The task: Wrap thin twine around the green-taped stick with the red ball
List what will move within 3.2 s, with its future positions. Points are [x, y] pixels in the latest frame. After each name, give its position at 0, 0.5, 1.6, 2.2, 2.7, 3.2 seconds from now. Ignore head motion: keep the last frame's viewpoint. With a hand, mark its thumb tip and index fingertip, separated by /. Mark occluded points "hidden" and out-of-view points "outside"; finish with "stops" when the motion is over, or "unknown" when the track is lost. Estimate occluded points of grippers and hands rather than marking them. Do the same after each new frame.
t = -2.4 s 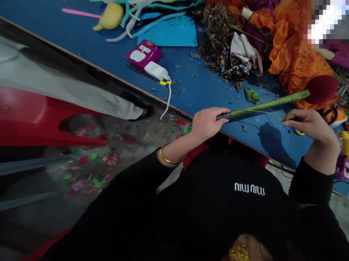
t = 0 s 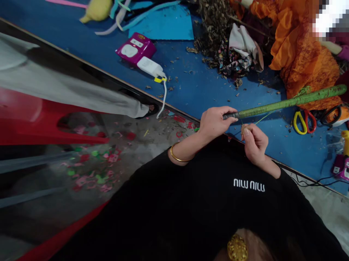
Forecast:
green-taped stick with red ball: [284, 104] [281, 111] [266, 113] [260, 112] [286, 91] [294, 86]
thin green twine: [302, 93] [302, 97] [306, 93] [339, 110] [293, 106] [295, 109]
left hand: [234, 118]/[237, 112] [232, 120]/[236, 113] [228, 119]/[233, 114] [209, 118]/[214, 111] [216, 116]/[220, 106] [234, 114]/[239, 104]
right hand: [244, 130]/[242, 142] [245, 98]/[240, 110] [263, 89]/[268, 97] outside [298, 97]/[305, 98] [248, 124]/[242, 130]

